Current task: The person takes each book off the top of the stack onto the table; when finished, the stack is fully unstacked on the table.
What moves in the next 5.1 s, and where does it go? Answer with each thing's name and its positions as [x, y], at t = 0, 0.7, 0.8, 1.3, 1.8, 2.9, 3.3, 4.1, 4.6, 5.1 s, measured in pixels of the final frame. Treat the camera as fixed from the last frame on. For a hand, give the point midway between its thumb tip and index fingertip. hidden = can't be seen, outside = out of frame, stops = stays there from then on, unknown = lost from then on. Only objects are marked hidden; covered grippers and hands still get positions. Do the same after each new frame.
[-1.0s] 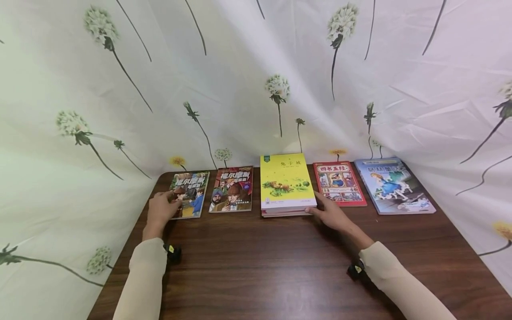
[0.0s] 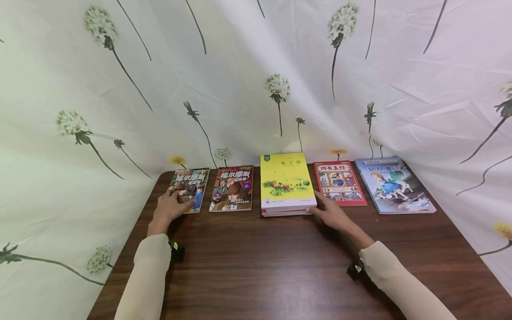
yellow book: [286, 180] [286, 180] [286, 180] [286, 180] [286, 180] [287, 180] [284, 180] [277, 186] stops
left hand: [175, 196] [203, 186] [211, 185] [239, 184] [254, 192] [259, 196] [257, 194] [251, 186] [252, 188] [250, 183]

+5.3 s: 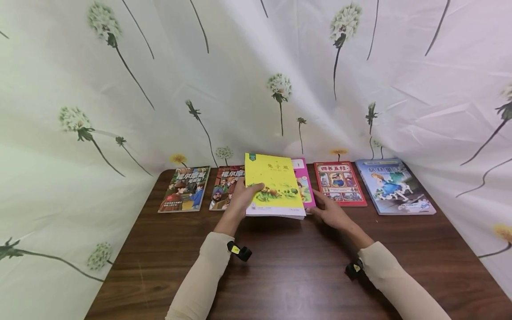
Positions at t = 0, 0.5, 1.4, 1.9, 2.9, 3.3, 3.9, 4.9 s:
yellow book: [273, 185] [260, 181] [222, 184] [206, 194] [173, 221] [164, 232] hidden [157, 260]
left hand: [251, 179] [237, 175] [201, 179] [187, 187] [153, 214] [146, 221] unknown

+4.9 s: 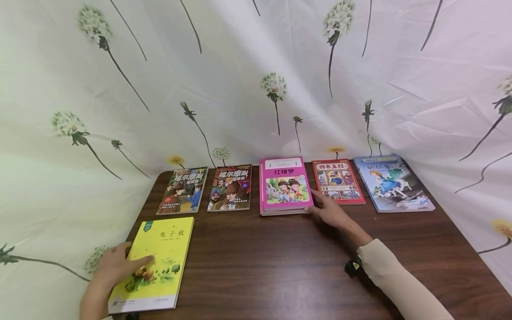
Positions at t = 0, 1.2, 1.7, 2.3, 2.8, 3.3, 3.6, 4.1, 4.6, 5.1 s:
left hand: [132, 252] [151, 251] [172, 220] [223, 192] [250, 189] [263, 199] [262, 199] [261, 191] [260, 183] [260, 186]

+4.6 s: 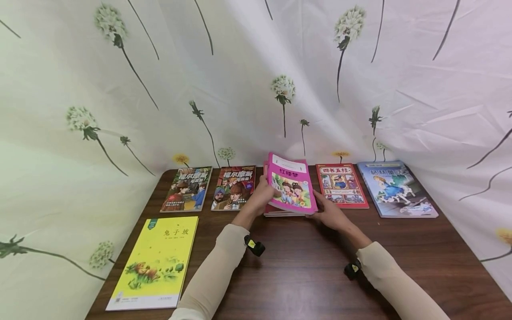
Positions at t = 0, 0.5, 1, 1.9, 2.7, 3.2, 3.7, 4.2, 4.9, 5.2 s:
magenta book with cartoon children: [290, 184] [287, 187] [276, 183] [247, 191] [227, 211] [224, 224] [224, 239] [224, 251] stops
left hand: [265, 184] [264, 187] [255, 175] [224, 179] [205, 196] [202, 208] [204, 224] [204, 236] [200, 241] [207, 240]

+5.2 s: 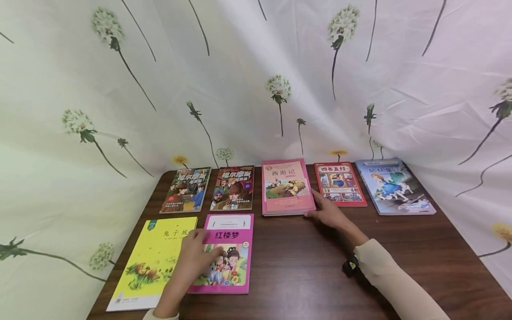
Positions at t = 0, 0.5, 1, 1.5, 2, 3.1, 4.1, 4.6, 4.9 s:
salmon pink Journey to the West book: [288, 186] [288, 186] [288, 186] [288, 186] [288, 186] [288, 186] [289, 184] [302, 187] [306, 188]

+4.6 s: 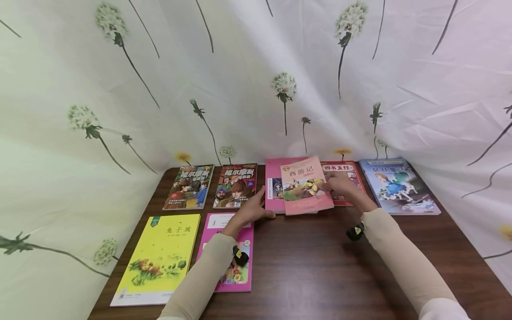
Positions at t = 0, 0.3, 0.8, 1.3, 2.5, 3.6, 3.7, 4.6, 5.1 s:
salmon pink Journey to the West book: [306, 186] [310, 187] [312, 187] [312, 199] [305, 249] [296, 253] stops
right hand: [310, 185] [316, 183] [321, 185] [322, 198] [315, 244] [305, 246] [305, 246] [303, 213] [300, 191]

